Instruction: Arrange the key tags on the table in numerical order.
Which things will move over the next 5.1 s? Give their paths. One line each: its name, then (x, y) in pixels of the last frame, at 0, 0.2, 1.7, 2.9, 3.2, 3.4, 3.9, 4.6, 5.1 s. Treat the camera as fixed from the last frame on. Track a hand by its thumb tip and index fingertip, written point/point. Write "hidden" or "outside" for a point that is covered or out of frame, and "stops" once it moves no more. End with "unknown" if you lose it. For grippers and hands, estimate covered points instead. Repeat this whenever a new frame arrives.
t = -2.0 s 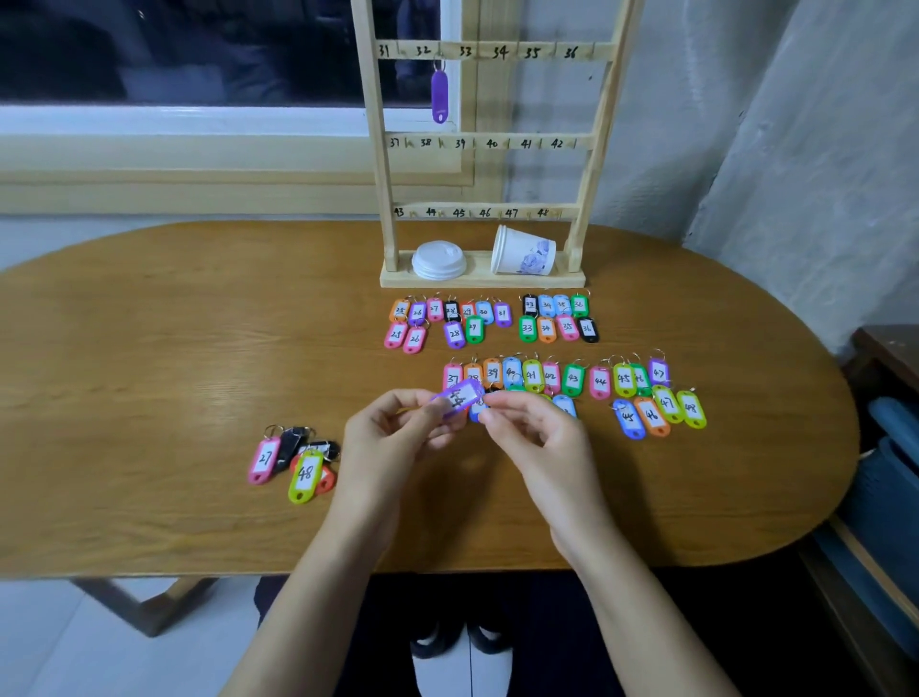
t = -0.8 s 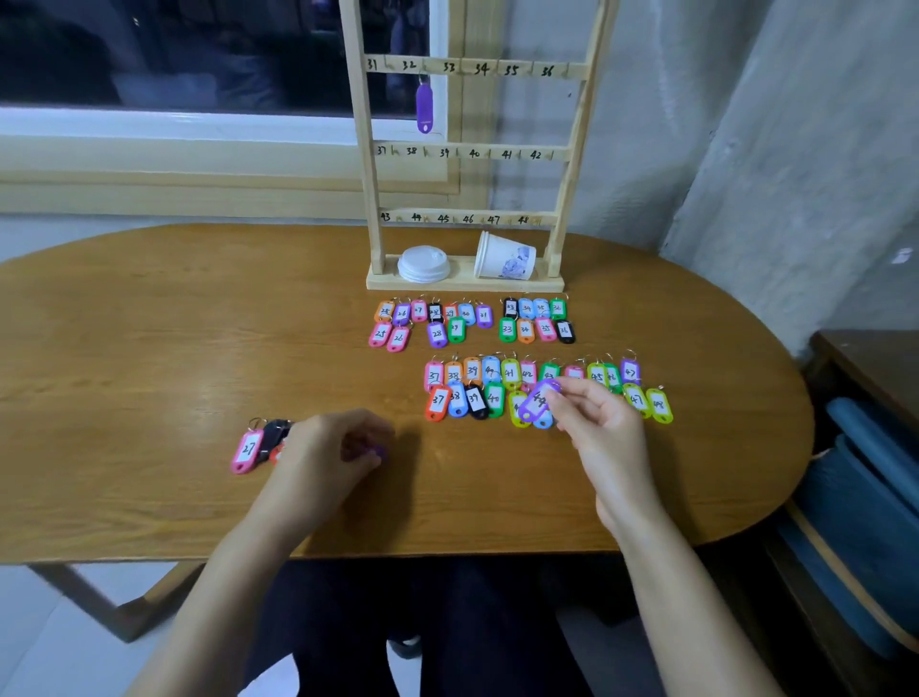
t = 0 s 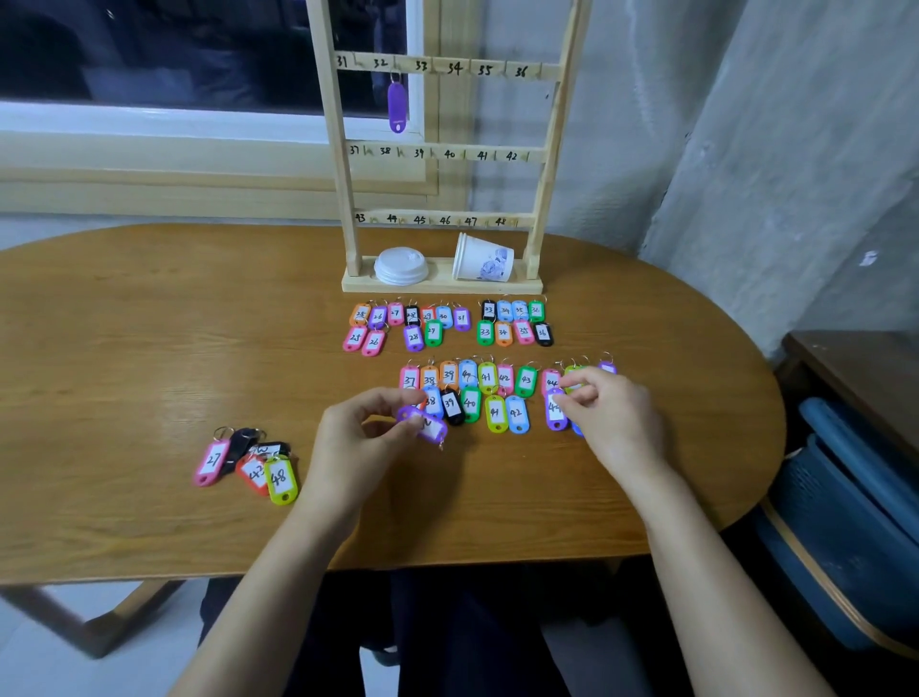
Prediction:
purple key tag 30: (424, 424) (428, 417) (419, 410) (466, 334) (459, 321) (451, 333) stops
yellow key tag 48: (281, 480) (281, 480) (269, 464) (323, 408) (320, 367) (313, 357) (328, 354) (370, 359) (381, 367)
left hand: (422, 416)/(425, 399) (421, 413)/(426, 403) (309, 473)/(304, 450) (340, 426)/(343, 392) (337, 382)/(334, 374) (329, 367)/(324, 367) (334, 365)/(338, 349) (294, 376)/(293, 357) (279, 417)/(278, 396)
right hand: (558, 391)/(560, 382) (557, 379)/(561, 375) (426, 398)/(428, 384) (473, 326)/(474, 317) (463, 311)/(463, 307) (452, 317)/(452, 314) (428, 315)/(428, 312) (386, 374)/(389, 363) (396, 379)/(400, 369)

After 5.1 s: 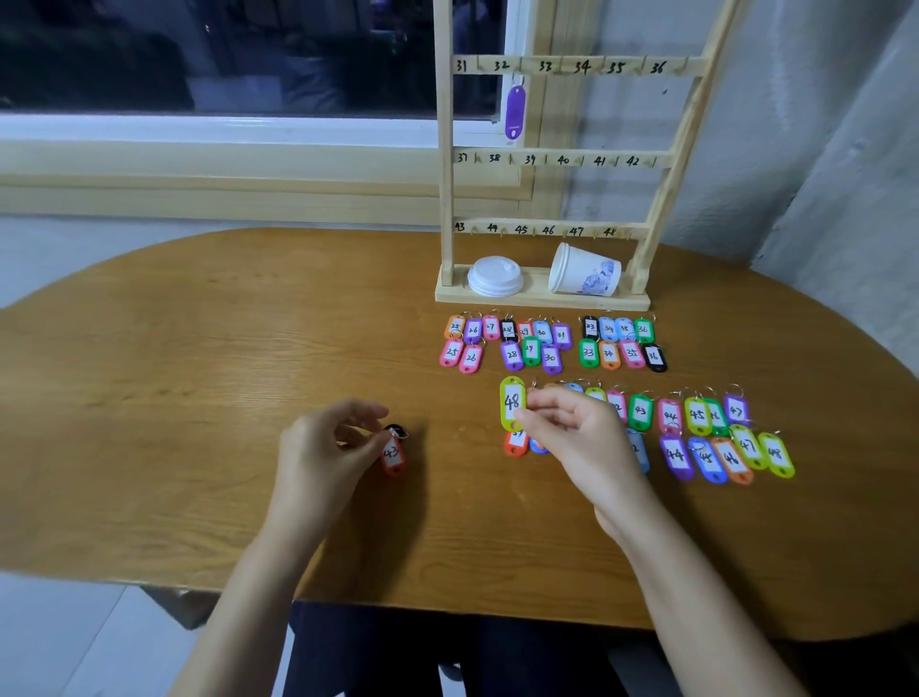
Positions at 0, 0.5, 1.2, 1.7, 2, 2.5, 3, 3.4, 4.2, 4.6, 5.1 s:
yellow key tag 48: (513, 402) (556, 415) (777, 385) (759, 409) stops
red-orange key tag 43: (392, 454) (424, 444) (539, 432) (536, 441) (539, 434) (512, 445) (524, 442) (525, 439) (689, 416) (658, 445) (656, 447)
black key tag 31: (392, 433) (392, 433) (392, 433) (392, 433) (392, 433) (392, 433) (392, 433) (421, 435) (466, 418) (486, 430) (518, 429)
left hand: (387, 437)/(387, 416) (429, 447)/(434, 428) (521, 428)/(523, 417) (521, 435)/(525, 411) (523, 430)/(527, 410) (495, 435)/(497, 422) (389, 428)/(391, 409) (426, 442)/(430, 419) (469, 414)/(467, 409) (484, 427)/(488, 416) (511, 431)/(514, 412)
right hand: (512, 408)/(519, 398) (555, 421)/(561, 409) (776, 392)/(780, 385) (763, 407)/(763, 400) (685, 401)/(684, 392) (519, 451)/(516, 440) (528, 447)/(530, 443) (530, 444)/(531, 436) (693, 428)/(693, 414) (671, 442)/(667, 428) (578, 442)/(571, 431)

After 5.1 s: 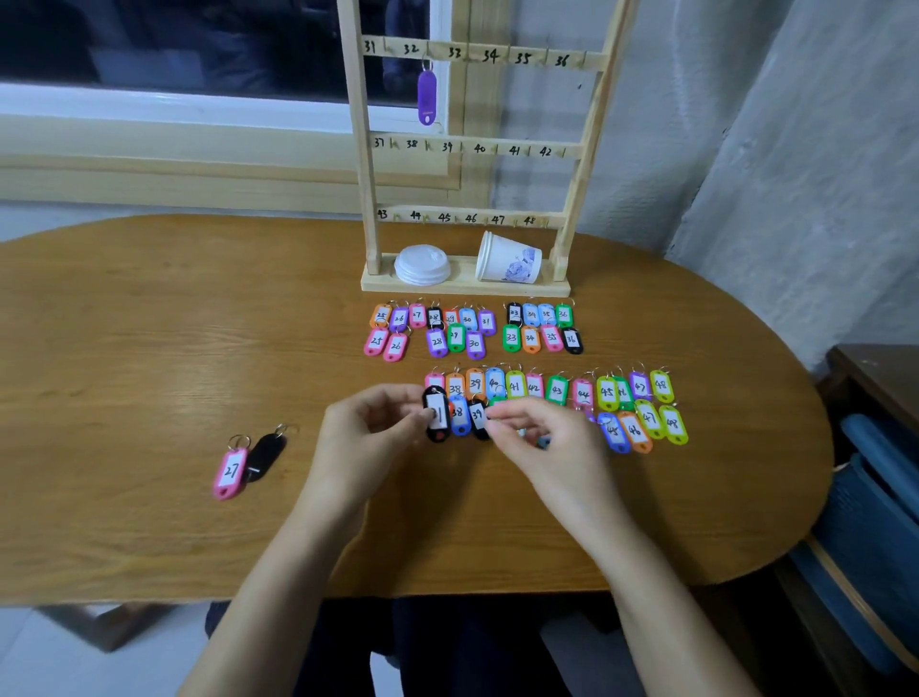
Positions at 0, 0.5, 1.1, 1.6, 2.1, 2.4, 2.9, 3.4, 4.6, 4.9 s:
black key tag 31: (435, 412) (429, 416) (409, 424) (423, 414) (448, 389) (457, 357) (493, 311) (513, 310) hidden hidden
pink key tag 27: (230, 471) (230, 471) (231, 460) (288, 436) (339, 406) (351, 374) (410, 330) (417, 341) stops
black key tag 32: (264, 456) (264, 456) (264, 456) (264, 456) (264, 456) (264, 456) (264, 456) (264, 456) (374, 296) (373, 303)
left hand: (425, 415)/(428, 396) (395, 419)/(396, 399) (257, 456)/(248, 436) (315, 439)/(309, 417) (351, 418)/(343, 382) (357, 373)/(349, 372) (408, 325)/(404, 314) (403, 325)/(392, 314) (381, 317)/(388, 311) (380, 330)/(378, 307)
right hand: (490, 422)/(484, 412) (439, 425)/(439, 417) (421, 435)/(418, 424) (433, 424)/(433, 414) (456, 400)/(455, 390) (465, 371)/(464, 362) (499, 322)/(500, 313) (517, 321)/(518, 310) (452, 313)/(447, 309) (429, 327)/(422, 321)

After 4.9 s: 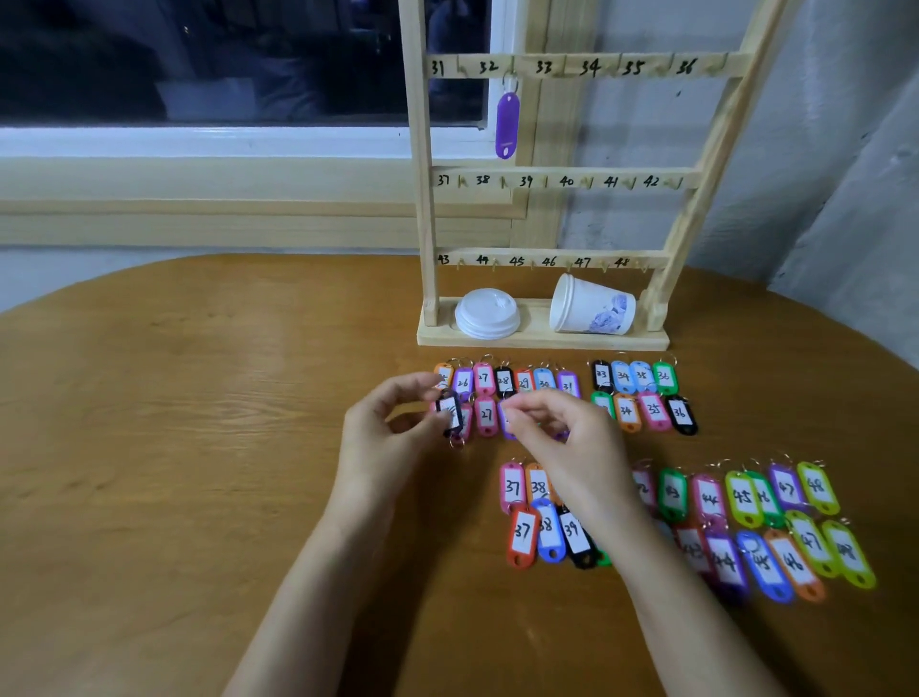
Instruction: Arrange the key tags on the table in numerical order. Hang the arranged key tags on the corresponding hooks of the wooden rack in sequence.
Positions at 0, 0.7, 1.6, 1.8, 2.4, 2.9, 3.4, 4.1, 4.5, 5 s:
black key tag 32: (449, 414) (452, 397) (622, 345) (608, 361) (583, 380) stops
pink key tag 25: (438, 417) (438, 417) (438, 417) (438, 417) (438, 417) (438, 417) (439, 415) (424, 374) (428, 206) outside
orange key tag 25: (442, 375) (442, 375) (442, 375) (442, 375) (442, 375) (442, 375) (441, 376) (446, 342) (461, 195) outside
left hand: (446, 414)/(443, 385) (442, 403)/(435, 398) (525, 398)/(531, 391) (570, 395)/(569, 374) (577, 400)/(576, 375) (426, 344)/(428, 339) (442, 391)/(438, 374) (416, 342)/(415, 350) (413, 155)/(415, 175) outside
right hand: (508, 414)/(499, 405) (503, 420)/(495, 407) (636, 328)/(630, 314) (613, 340)/(607, 331) (581, 354)/(583, 352) (514, 328)/(510, 330) (447, 353)/(440, 347) (437, 315)/(436, 324) (453, 146)/(452, 153) outside

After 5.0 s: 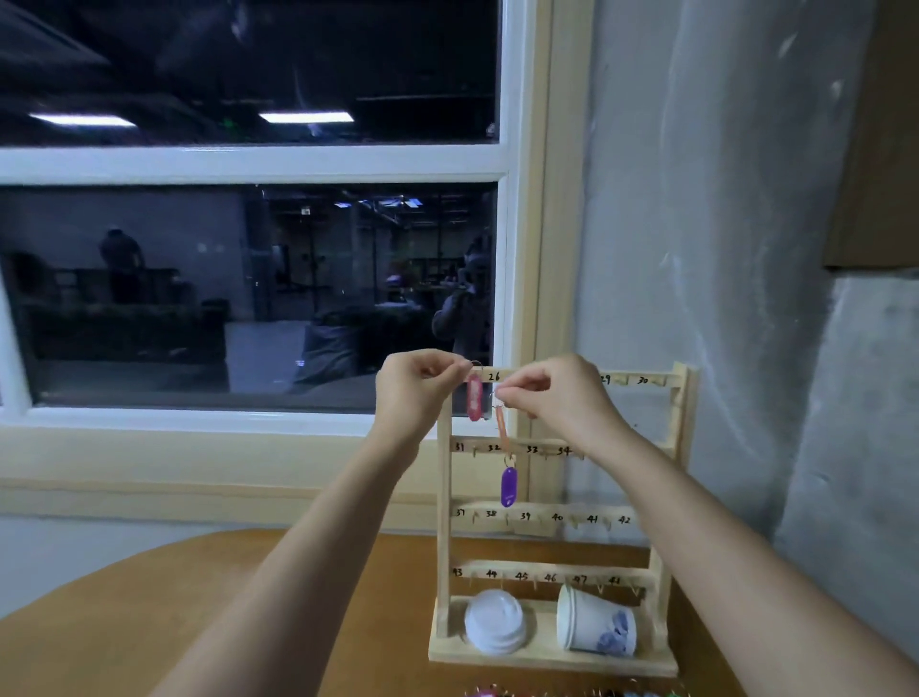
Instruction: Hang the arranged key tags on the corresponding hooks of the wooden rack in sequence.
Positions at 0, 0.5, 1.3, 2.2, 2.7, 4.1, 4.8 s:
orange key tag 25: (501, 425) (476, 399) (475, 408) stops
purple key tag 26: outside outside outside outside outside (501, 404) (511, 413)
pink key tag 26: outside outside outside outside outside (519, 406) (517, 416)
left hand: (468, 360)/(480, 374) (467, 372)/(470, 380) (439, 541)/(440, 544) (468, 685)/(466, 682) (458, 678)/(451, 682) (503, 367)/(511, 372) (494, 412)/(496, 418)
right hand: (496, 391)/(495, 389) (484, 363)/(475, 374) (486, 538)/(476, 523) outside outside (524, 375)/(522, 383) (525, 386)/(518, 372)

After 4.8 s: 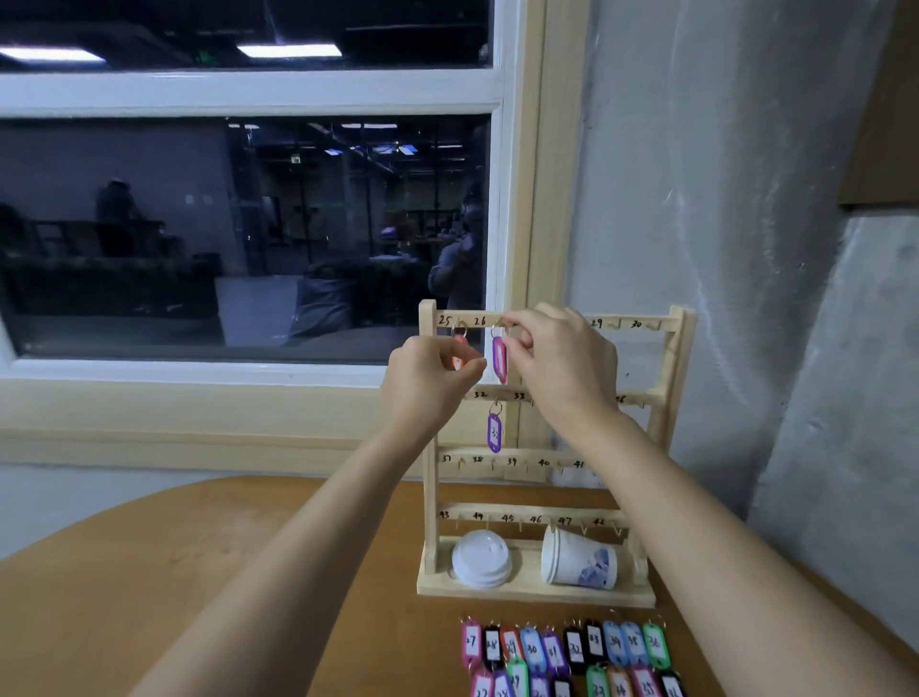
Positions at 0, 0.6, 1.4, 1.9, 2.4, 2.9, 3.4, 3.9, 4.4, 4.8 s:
pink key tag 27: outside outside (479, 685) (508, 555) (539, 409) (562, 366) (548, 354) (539, 360) stops
pink key tag 27: (472, 642) (472, 642) (457, 643) (473, 553) (535, 383) (537, 350) (535, 353) stops
left hand: (479, 357)/(480, 363) (458, 609)/(455, 596) (452, 614)/(450, 608) (467, 514)/(463, 522) (533, 343)/(537, 349) (522, 312)/(536, 324) (518, 327)/(522, 333) (485, 537)/(485, 536) (485, 628)/(482, 618) (486, 621)/(490, 619)
right hand: (511, 329)/(505, 315) (480, 625)/(480, 614) (472, 638)/(476, 644) (507, 525)/(508, 533) (550, 376)/(547, 382) (565, 323)/(562, 333) (557, 307)/(548, 317) (527, 490)/(522, 472) (503, 644)/(501, 630) (496, 658)/(490, 638)

